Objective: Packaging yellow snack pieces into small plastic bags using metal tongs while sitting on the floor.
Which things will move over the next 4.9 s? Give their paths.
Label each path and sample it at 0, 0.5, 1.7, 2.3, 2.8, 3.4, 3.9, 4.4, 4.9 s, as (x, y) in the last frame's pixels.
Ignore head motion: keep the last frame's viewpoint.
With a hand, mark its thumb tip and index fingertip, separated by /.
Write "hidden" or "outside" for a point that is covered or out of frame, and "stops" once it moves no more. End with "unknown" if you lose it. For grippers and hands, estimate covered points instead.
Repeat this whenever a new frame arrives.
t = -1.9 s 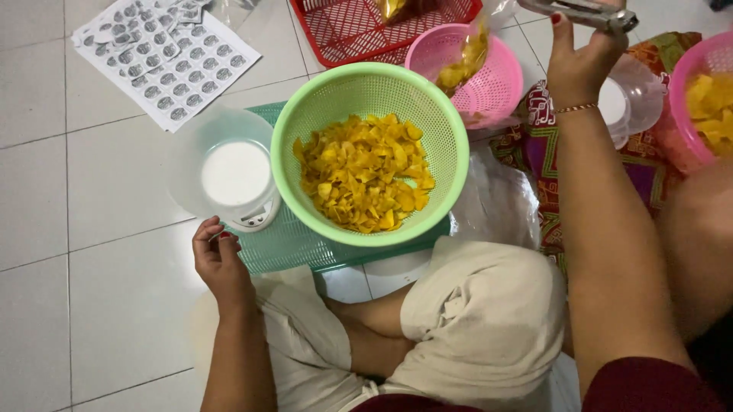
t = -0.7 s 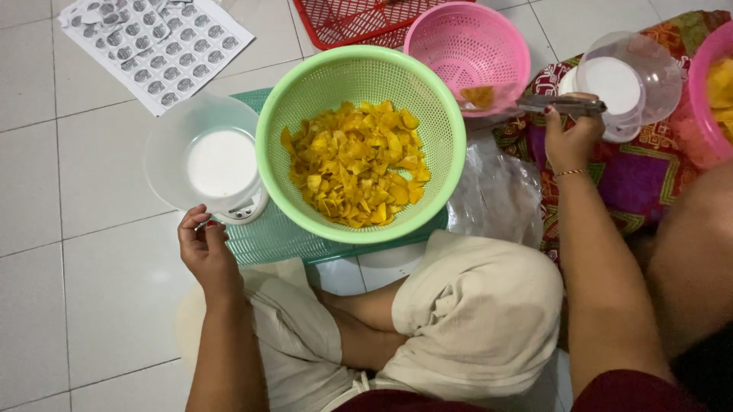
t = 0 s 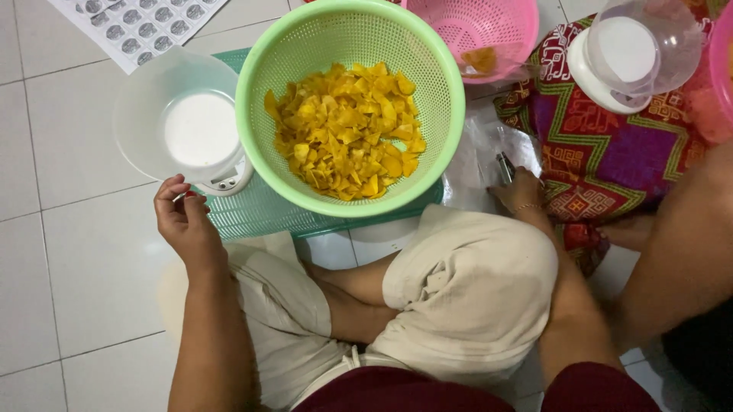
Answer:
metal tongs: (505, 169) (522, 159) (477, 195) (475, 196) (492, 191) (426, 126) (377, 169) (386, 179) (373, 174)
small clear plastic bag: hidden hidden (514, 104) (575, 144) (274, 125) (255, 152) (281, 175) (317, 155) (299, 147)
left hand: (195, 196)/(188, 189) (205, 202)/(208, 200) (518, 130)/(518, 100) (533, 124)/(556, 114) (252, 120)/(225, 79) (256, 179)/(192, 128) (246, 205)/(219, 129) (317, 186)/(314, 168) (320, 196)/(313, 169)
right hand: (494, 188)/(514, 177) (515, 173)/(516, 176) (479, 197)/(492, 178) (479, 208)/(483, 186) (494, 210)/(492, 190) (403, 172)/(385, 110) (347, 196)/(348, 176) (349, 192)/(352, 163) (342, 190)/(346, 174)

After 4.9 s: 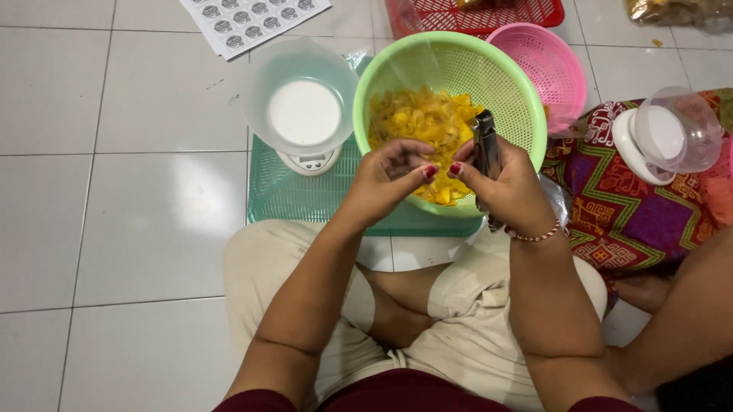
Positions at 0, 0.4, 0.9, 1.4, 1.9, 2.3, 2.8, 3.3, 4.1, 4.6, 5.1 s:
metal tongs: (487, 162) (481, 167) (479, 166) (445, 184) (459, 175) (474, 171) (479, 165) (473, 172) (513, 188) (451, 201) (455, 192)
small clear plastic bag: (426, 126) (424, 131) (425, 124) (414, 112) (410, 111) (457, 117) (458, 112) (465, 120) (409, 148) (390, 169) (343, 168)
left hand: (433, 172)/(430, 148) (425, 154)/(420, 154) (431, 163)/(426, 156) (427, 158)/(416, 137) (424, 162)/(422, 126) (439, 170)/(443, 137) (450, 179)/(445, 169) (443, 174)/(445, 164) (357, 143)/(349, 97) (375, 216)/(321, 115) (378, 205)/(307, 129)
right hand: (454, 170)/(458, 159) (448, 179)/(453, 166) (447, 177)/(453, 172) (430, 182)/(440, 164) (451, 169)/(451, 161) (448, 176)/(451, 177) (434, 194)/(457, 170) (457, 173)/(460, 162) (471, 200)/(467, 165) (427, 209)/(419, 179) (418, 193)/(432, 181)

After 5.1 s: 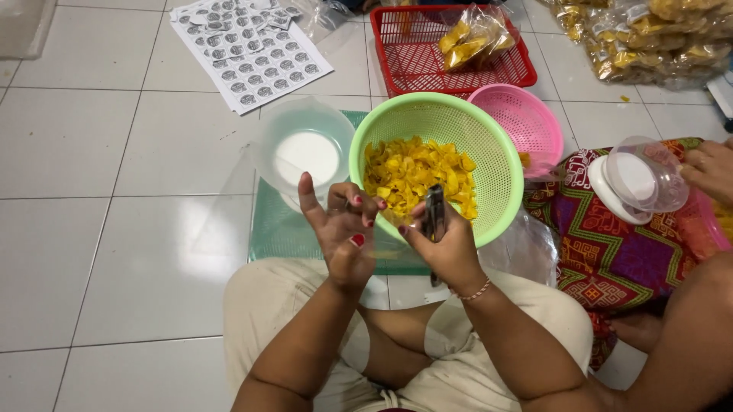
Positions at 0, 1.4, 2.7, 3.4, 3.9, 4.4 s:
metal tongs: (434, 227) (425, 263) (424, 256) (550, 246) (526, 255) (524, 203)
small clear plastic bag: (332, 206) (336, 187) (343, 182) (227, 231) (238, 236) (170, 200)
left hand: (362, 238)/(300, 173) (369, 217)/(346, 154) (349, 181)/(357, 159) (221, 217)/(225, 217) (237, 227)/(246, 229) (161, 195)/(180, 195)
right hand: (400, 228)/(414, 217) (441, 255)/(384, 216) (443, 243)/(388, 204) (522, 209)/(523, 218) (497, 237)/(493, 239) (524, 196)/(524, 193)

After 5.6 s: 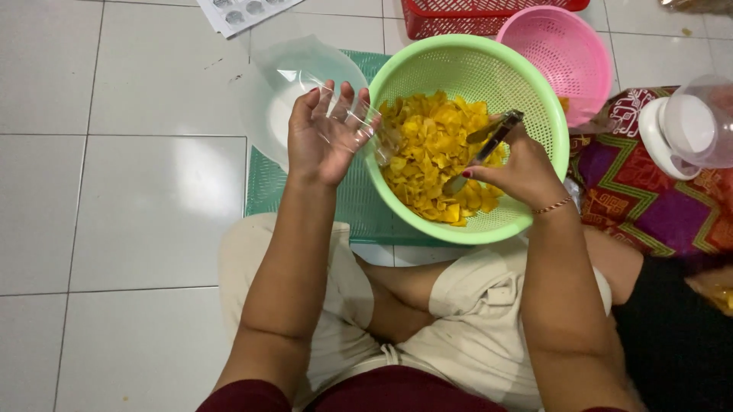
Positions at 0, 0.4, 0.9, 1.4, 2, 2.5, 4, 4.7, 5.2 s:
metal tongs: (483, 147) (523, 113) (534, 113) (486, 122) (528, 169) (450, 177) (607, 97) (529, 121) (515, 124)
small clear plastic bag: (330, 109) (345, 109) (353, 113) (358, 116) (355, 108) (385, 128) (376, 129) (383, 134) (385, 134)
left hand: (315, 91)/(327, 84) (333, 91)/(342, 87) (342, 93)/(356, 88) (340, 95)/(354, 89) (345, 96)/(352, 83) (382, 114)/(391, 97) (342, 98)/(346, 83) (351, 102)/(372, 91) (354, 103)/(373, 95)
right hand: (463, 173)/(493, 123) (495, 125)/(529, 104) (509, 123)/(537, 97) (464, 128)/(485, 116) (488, 176)/(521, 157) (422, 179)/(443, 168) (592, 109)/(620, 82) (512, 125)/(544, 111) (500, 131)/(525, 122)

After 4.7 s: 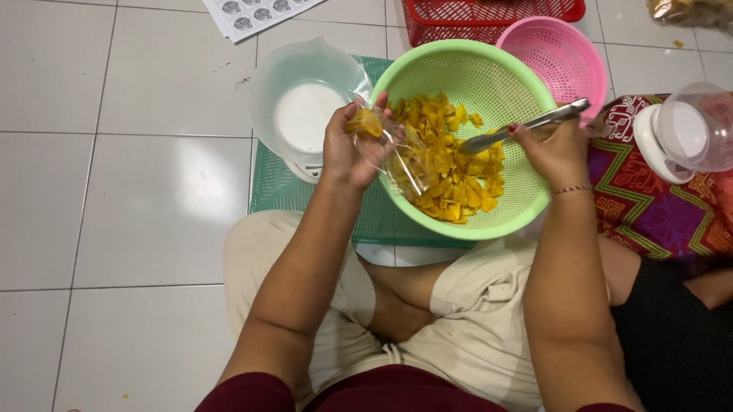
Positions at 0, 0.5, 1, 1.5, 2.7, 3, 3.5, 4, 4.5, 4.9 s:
metal tongs: (525, 127) (512, 129) (520, 136) (513, 131) (516, 128) (507, 132) (494, 137) (492, 137) (514, 126) (507, 117)
right hand: (508, 131)/(540, 117) (497, 136)/(521, 128) (510, 139)/(534, 125) (507, 132)/(525, 119) (508, 132)/(523, 118) (500, 136)/(513, 123) (488, 142)/(500, 127) (487, 143)/(499, 127) (504, 133)/(515, 121) (500, 124)/(519, 105)

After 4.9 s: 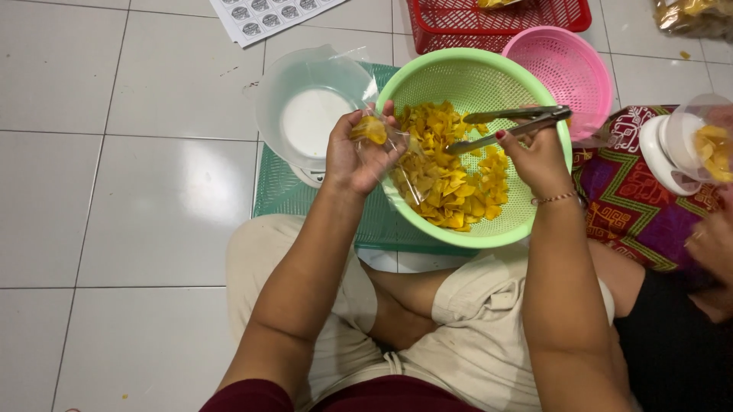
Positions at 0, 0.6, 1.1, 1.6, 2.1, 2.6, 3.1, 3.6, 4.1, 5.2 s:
metal tongs: (511, 126) (507, 133) (585, 133) (497, 188) (452, 195) (457, 208) (514, 195) (523, 144) (509, 145) (500, 185)
left hand: (359, 115)/(369, 106) (360, 113)/(370, 105) (361, 112)/(380, 103) (364, 114)/(376, 109) (368, 112)/(383, 106) (372, 115)/(379, 103) (356, 109)/(358, 96) (345, 108)/(348, 99) (347, 108)/(351, 103) (360, 113)/(371, 102)
right hand: (504, 133)/(523, 115) (499, 139)/(514, 132) (587, 145)/(582, 132) (463, 206)/(500, 174) (432, 205)/(456, 190) (441, 212)/(460, 201) (489, 210)/(518, 182) (521, 142)/(538, 143) (511, 143)/(520, 142) (480, 194)/(510, 167)

